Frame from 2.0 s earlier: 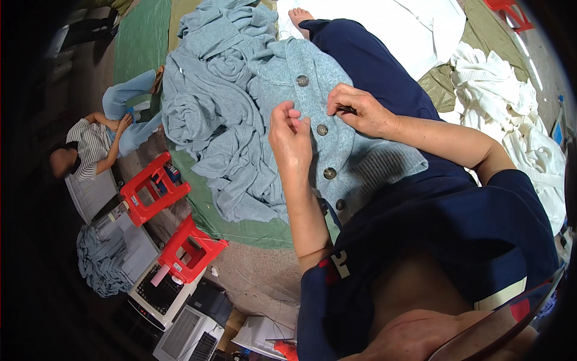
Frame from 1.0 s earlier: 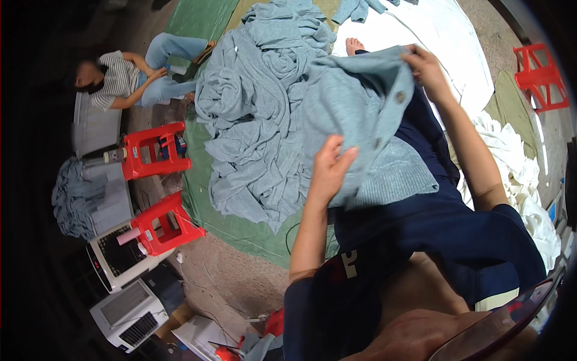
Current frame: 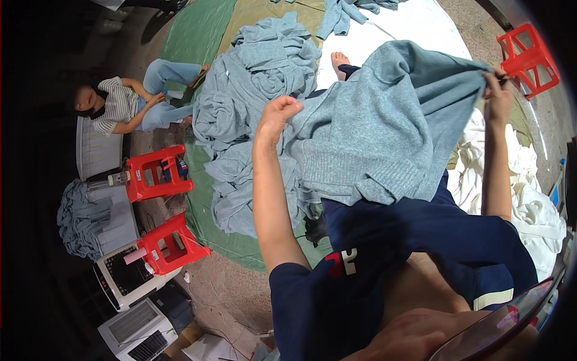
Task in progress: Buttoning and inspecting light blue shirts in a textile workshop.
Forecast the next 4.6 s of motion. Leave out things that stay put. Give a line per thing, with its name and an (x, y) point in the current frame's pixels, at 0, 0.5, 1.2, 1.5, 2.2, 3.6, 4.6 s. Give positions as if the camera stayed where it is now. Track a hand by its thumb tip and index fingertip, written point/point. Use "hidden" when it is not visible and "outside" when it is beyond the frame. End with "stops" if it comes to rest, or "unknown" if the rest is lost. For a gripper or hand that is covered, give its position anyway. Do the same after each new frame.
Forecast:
light blue buttoned cardigan: (379, 126) (370, 160) (358, 143) (355, 143) (369, 137) (350, 111) (358, 148)
small black thread snips: (503, 79) (373, 143) (411, 83) (420, 73) (414, 100) (375, 157) (352, 126)
left hand: (298, 104)/(297, 106) (348, 132)/(339, 131) (286, 174)/(281, 169) (273, 179)/(269, 173) (340, 98)/(339, 91) (335, 136)/(334, 129) (332, 124)/(328, 126)
right hand: (487, 71)/(489, 66) (375, 155)/(363, 158) (393, 99)/(386, 97) (402, 81)/(396, 79) (398, 108)/(390, 102) (359, 141)/(352, 134) (352, 123)/(344, 117)

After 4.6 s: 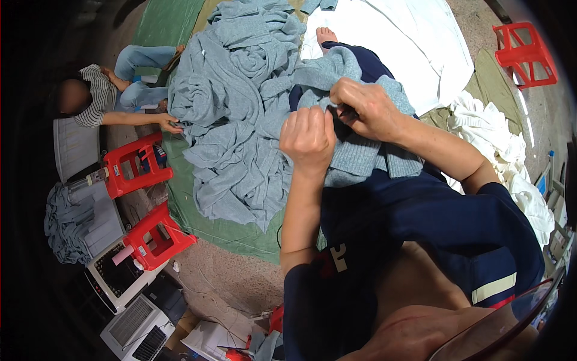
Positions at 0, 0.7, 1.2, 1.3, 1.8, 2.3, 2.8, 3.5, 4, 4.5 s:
light blue buttoned cardigan: (352, 135) (343, 121) (343, 122) (343, 122) (344, 109) (327, 102) (332, 105) (343, 124) (340, 120) (341, 116)
small black thread snips: (345, 111) (397, 133) (385, 84) (384, 88) (399, 165) (361, 136) (359, 127) (398, 106) (402, 123) (407, 153)
left hand: (322, 109)/(318, 111) (269, 153)/(270, 147) (260, 146)/(259, 134) (263, 147)/(261, 132) (312, 137)/(313, 124) (342, 142)/(329, 131) (326, 123)/(324, 121) (305, 181)/(291, 171) (277, 186)/(267, 178) (310, 149)/(306, 139)
right hand: (345, 108)/(337, 101) (389, 124)/(388, 116) (375, 95)/(368, 88) (375, 98)/(367, 93) (376, 138)/(368, 127) (343, 136)/(340, 116) (354, 125)/(353, 118) (401, 113)/(393, 105) (388, 108)/(387, 100) (392, 119)/(387, 111)

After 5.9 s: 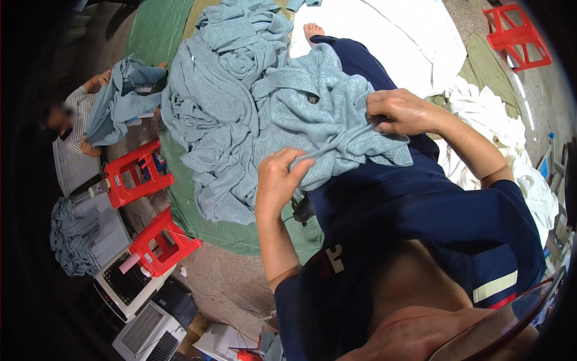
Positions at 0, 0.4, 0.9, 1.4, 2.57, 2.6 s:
light blue buttoned cardigan: (325, 117) (323, 120) (318, 102) (313, 105) (313, 110) (311, 110)
small black thread snips: (379, 118) (398, 103) (372, 164) (365, 148) (374, 125) (373, 128)
left hand: (310, 163)/(301, 159) (302, 200)/(284, 193) (348, 155)/(332, 131) (336, 155)/(325, 137) (353, 151)/(350, 145) (356, 154)/(352, 148)
right hand: (382, 127)/(378, 116) (390, 103)/(383, 96) (359, 153)/(359, 147) (341, 152)/(341, 134) (364, 130)/(353, 123) (365, 131)/(349, 123)

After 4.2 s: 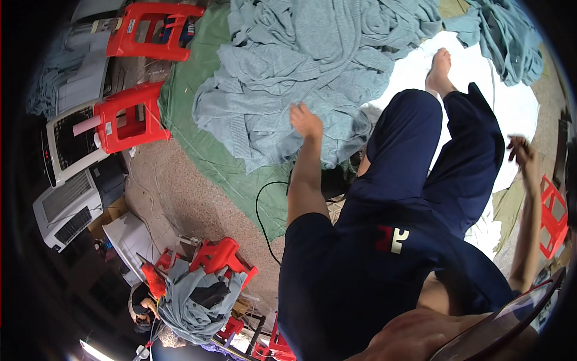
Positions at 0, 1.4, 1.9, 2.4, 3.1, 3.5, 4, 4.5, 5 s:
light blue buttoned cardigan: (325, 117) (372, 131) (468, 152) (431, 160) (457, 198) (451, 167) (458, 166) (466, 185) (463, 176)
small black thread snips: hidden hidden hidden hidden (556, 248) (523, 205) (422, 174) (468, 219) hidden
left hand: (338, 108)/(328, 95) (329, 100)/(322, 89) (394, 91)/(388, 92) (361, 173)/(362, 168) (363, 186)/(366, 169) (376, 171)/(377, 155) (378, 172)/(377, 161) (420, 207)/(426, 189) (424, 171)/(424, 167)
right hand: (553, 176)/(551, 173) (453, 194)/(449, 169) (530, 89)/(528, 88) (532, 176)/(537, 164) (552, 242)/(553, 222) (522, 200)/(532, 188) (418, 178)/(419, 169) (453, 219)/(458, 215) (512, 194)/(509, 194)

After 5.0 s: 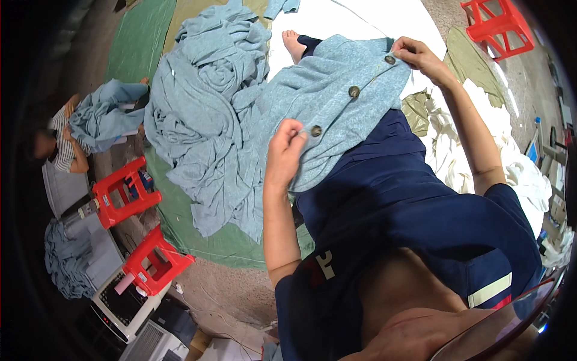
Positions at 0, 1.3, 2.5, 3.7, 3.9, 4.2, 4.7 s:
light blue buttoned cardigan: (338, 99) (323, 114) (327, 106) (303, 119) (338, 118) (329, 112) (340, 107)
small black thread snips: hidden hidden hidden hidden hidden (414, 147) (423, 121)
left hand: (306, 134)/(303, 132) (280, 169)/(278, 169) (267, 166)/(268, 163) (300, 226)/(300, 217) (271, 210)/(269, 197) (270, 75)/(262, 68) (288, 77)/(288, 78)
right hand: (394, 52)/(395, 56) (389, 56)/(387, 57) (404, 66)/(403, 60) (405, 108)/(398, 105) (410, 111)/(405, 113) (405, 123)/(403, 122) (411, 115)/(407, 113)

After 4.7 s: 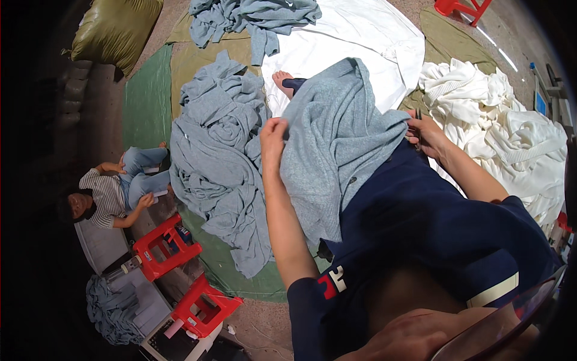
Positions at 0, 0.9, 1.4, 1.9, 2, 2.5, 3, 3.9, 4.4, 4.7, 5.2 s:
light blue buttoned cardigan: (338, 135) (329, 135) (328, 121) (320, 126) (319, 126) (314, 123) (313, 139) (302, 133) (302, 133) (301, 129) (304, 126)
small black thread snips: (418, 122) (459, 68) (344, 168) (338, 180) (335, 182) (332, 166) (353, 129) (338, 188) (341, 183) (329, 165) (335, 143)
left hand: (285, 121)/(286, 122) (241, 244)/(235, 242) (310, 164)/(306, 161) (323, 182)/(313, 175) (324, 184)/(314, 178) (315, 173)/(310, 174) (280, 162)/(271, 163) (303, 179)/(295, 172) (324, 182)/(310, 173) (314, 179)/(302, 177) (316, 163)/(307, 162)
right hand: (405, 120)/(401, 119) (448, 62)/(442, 50) (344, 165)/(329, 164) (334, 177)/(325, 175) (326, 181)/(321, 174) (324, 165)/(322, 159) (352, 128)/(337, 119) (323, 177)/(316, 173) (329, 183)/(320, 174) (323, 170)/(311, 163) (323, 156)/(324, 151)

